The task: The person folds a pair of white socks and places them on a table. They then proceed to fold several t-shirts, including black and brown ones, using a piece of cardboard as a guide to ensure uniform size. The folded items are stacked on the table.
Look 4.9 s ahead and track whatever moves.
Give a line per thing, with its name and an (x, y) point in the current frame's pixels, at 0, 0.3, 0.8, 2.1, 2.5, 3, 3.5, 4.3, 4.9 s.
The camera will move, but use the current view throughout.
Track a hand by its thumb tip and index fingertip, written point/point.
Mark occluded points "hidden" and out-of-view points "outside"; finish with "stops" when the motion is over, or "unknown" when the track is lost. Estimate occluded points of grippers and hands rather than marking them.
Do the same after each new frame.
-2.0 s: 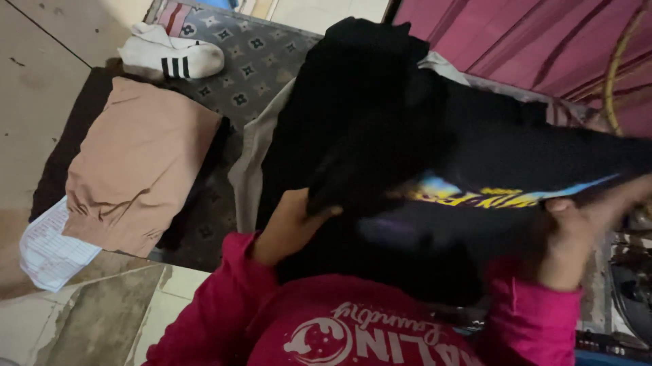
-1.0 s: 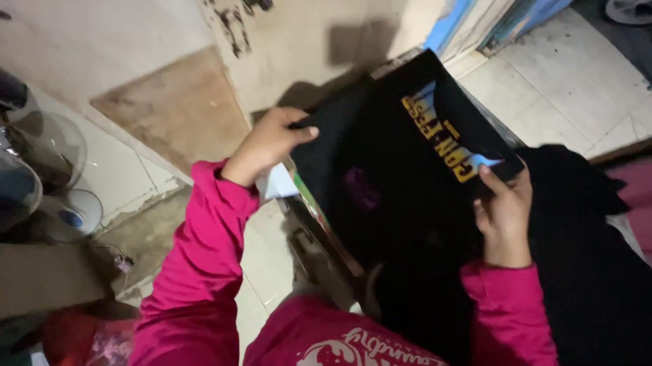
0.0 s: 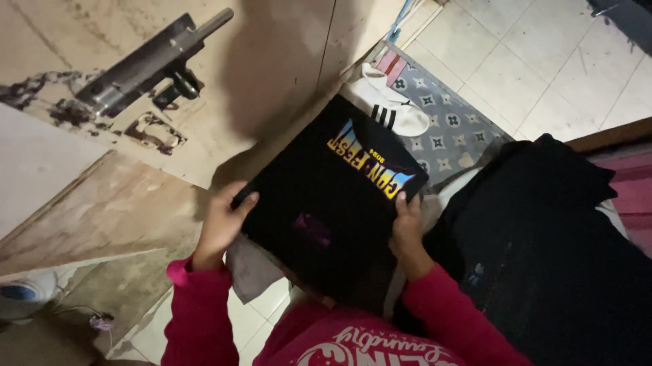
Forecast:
black GON FEST t-shirt: (331, 198) (322, 202) (339, 184) stops
black TUDANG SIPULUNG t-shirt: (550, 269) (550, 269) (550, 269) (550, 269) (598, 345) (591, 349) (561, 350) (548, 356) (550, 358)
cardboard folding guide: hidden hidden hidden (645, 272) (488, 260) (492, 267) (473, 265) stops
left hand: (257, 197)/(256, 195) (253, 197)/(251, 189) (261, 274)/(263, 275) (445, 343)/(426, 322) (441, 348)/(424, 336) outside outside (509, 310)/(501, 266) (499, 270)/(481, 262)
right hand: (405, 195)/(413, 187) (359, 197)/(387, 162) (395, 163)/(395, 150) outside (486, 318)/(482, 290) (479, 317)/(488, 292) outside outside outside

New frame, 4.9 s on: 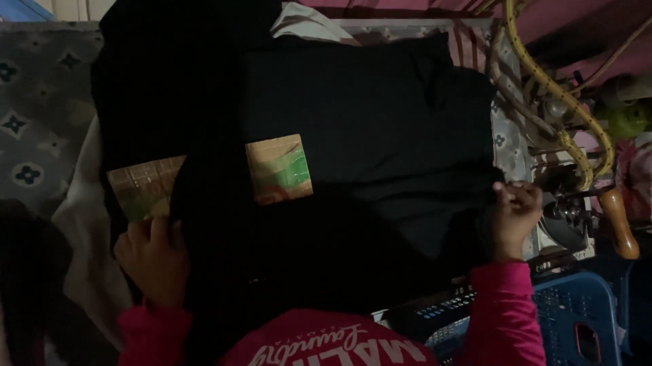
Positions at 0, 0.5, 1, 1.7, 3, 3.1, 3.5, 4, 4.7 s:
black TUDANG SIPULUNG t-shirt: (331, 203) (328, 205) (317, 199) (311, 236) (259, 247) (260, 237) (301, 215) (309, 206) (283, 210)
left hand: (170, 219)/(161, 221) (156, 214)/(155, 219) (134, 123)/(100, 101) (129, 253)/(129, 248) (139, 256)/(140, 246) (138, 252)/(139, 234) (189, 244)/(190, 226) (229, 231)/(226, 192) (229, 231)/(216, 191)
right hand: (498, 184)/(501, 186) (503, 146)/(501, 153) (425, 121)/(450, 98) (481, 170)/(479, 163) (253, 208)/(238, 197) (303, 188)/(291, 180) (431, 147)/(445, 117) (457, 141)/(456, 125) (424, 166)/(431, 142)

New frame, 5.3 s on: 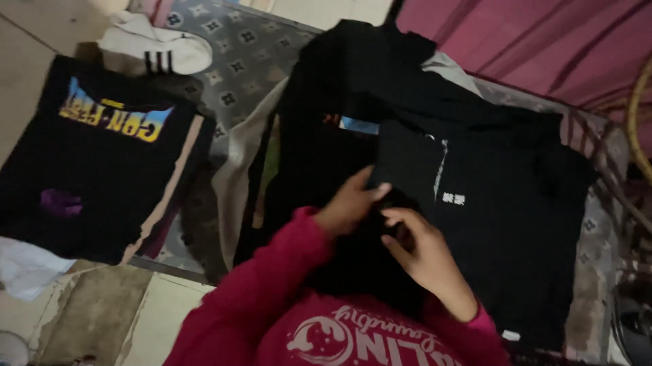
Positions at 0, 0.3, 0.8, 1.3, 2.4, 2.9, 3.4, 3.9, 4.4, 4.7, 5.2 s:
black TUDANG SIPULUNG t-shirt: (351, 193) (327, 187) (350, 175) (411, 183) (227, 160) (131, 163) (94, 181) (1, 180) (41, 190) (30, 195) (30, 195)
black EVERNUS t-shirt: (469, 198) (469, 198) (469, 198) (469, 198) (469, 198) (469, 198) (469, 198) (469, 198) (469, 198) (469, 198) (402, 173)
cardboard folding guide: hidden hidden hidden (452, 150) (272, 45) (173, 67) (161, 96) (150, 89) (154, 86) (170, 28) (341, 158)
left hand: (386, 186)/(386, 170) (279, 176)/(282, 152) (333, 122)/(323, 98) (356, 89)/(350, 106) (125, 232)/(116, 247) (53, 193)/(55, 200) (143, 222)/(96, 187) (135, 221)/(96, 189) (114, 257)/(128, 262) (114, 267)/(123, 274) (285, 273)/(272, 263)
right hand: (387, 238)/(390, 211) (355, 210)/(360, 179) (295, 216)/(290, 189) (470, 224)/(486, 204) (347, 85)/(360, 76) (222, 95)/(227, 91) (202, 93)/(205, 98) (162, 9)/(163, 14) (181, 95)/(182, 91) outside (398, 172)/(401, 169)

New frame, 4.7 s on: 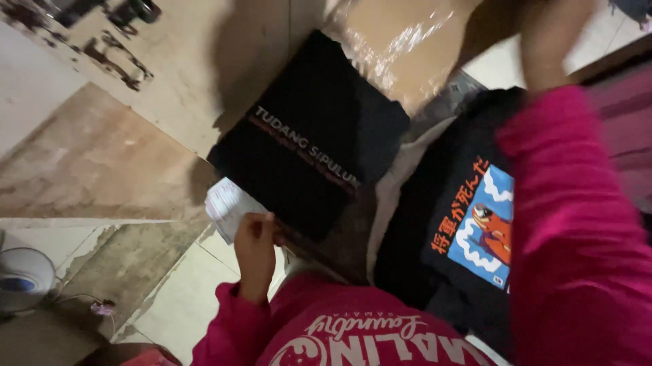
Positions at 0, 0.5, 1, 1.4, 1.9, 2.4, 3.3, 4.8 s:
black EVERNUS t-shirt: (484, 229) (572, 278) (562, 277) (553, 271) (548, 266) (584, 290) (579, 298) (584, 280)
cardboard folding guide: (407, 46) (467, 217) (454, 208) (451, 204) (442, 197) stops
left hand: (278, 220)/(278, 229) (392, 298)/(374, 281) (376, 289)/(368, 289) (374, 290)/(372, 288) (375, 285)/(389, 251) (404, 284)/(415, 277) (442, 238)/(452, 195) (430, 208)/(428, 212)
right hand: (499, 28)/(504, 23) (522, 260)/(528, 259) (496, 254)/(501, 253) (495, 251)/(498, 251) (460, 320)/(461, 296) (461, 341)/(472, 314) outside outside

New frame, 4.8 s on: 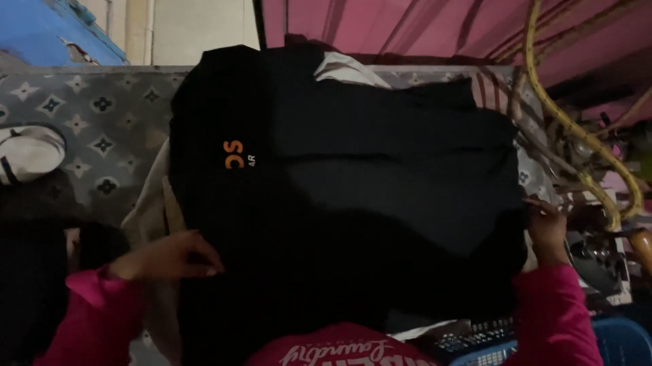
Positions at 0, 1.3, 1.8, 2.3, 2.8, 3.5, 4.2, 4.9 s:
black EVERNUS t-shirt: (357, 229) (361, 231) (335, 231) (268, 234) (267, 232) (332, 222) (294, 204) (76, 275)
cardboard folding guide: (173, 211) (173, 211) (173, 211) (173, 211) (230, 190) (342, 147) (238, 126) (34, 189)
left hand: (207, 268)/(214, 268) (269, 262)/(263, 220) (270, 254)/(268, 228) (264, 221)/(263, 208) (202, 191)/(177, 166) (191, 130)/(201, 155) (237, 275)/(235, 278) outside
right hand: (537, 206)/(535, 198) (493, 196)/(506, 180) (453, 207)/(466, 201) (288, 277)/(279, 249) (245, 304)/(234, 267) (378, 234)/(387, 229) (287, 197)/(296, 171) (86, 213)/(80, 209)

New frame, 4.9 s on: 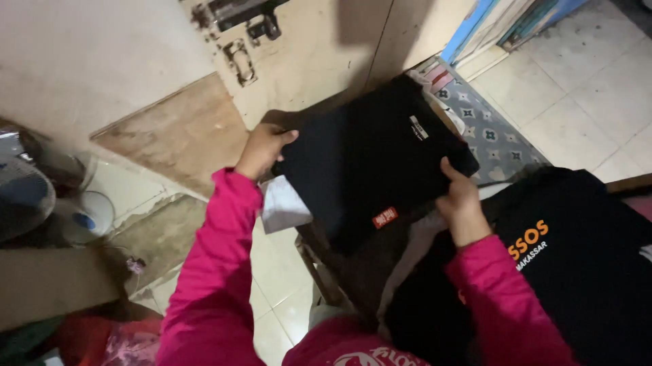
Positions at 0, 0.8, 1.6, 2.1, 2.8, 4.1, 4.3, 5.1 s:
black EVERNUS t-shirt: (372, 163) (359, 160) (320, 123) stops
black PMI KESSOS t-shirt: (570, 280) (570, 280) (570, 280) (636, 355) outside outside outside outside
cardboard folding guide: (443, 117) (434, 97) (474, 213) (494, 268) (494, 257) (513, 274) stops
left hand: (296, 128)/(292, 129) (267, 139)/(262, 150) (286, 217)/(292, 225) (381, 290)/(369, 272) (389, 343)/(384, 326) (477, 289)/(505, 252) (479, 264)/(488, 225) (588, 162)/(577, 162)
right hand: (447, 156)/(442, 148) (483, 131)/(483, 127) unknown

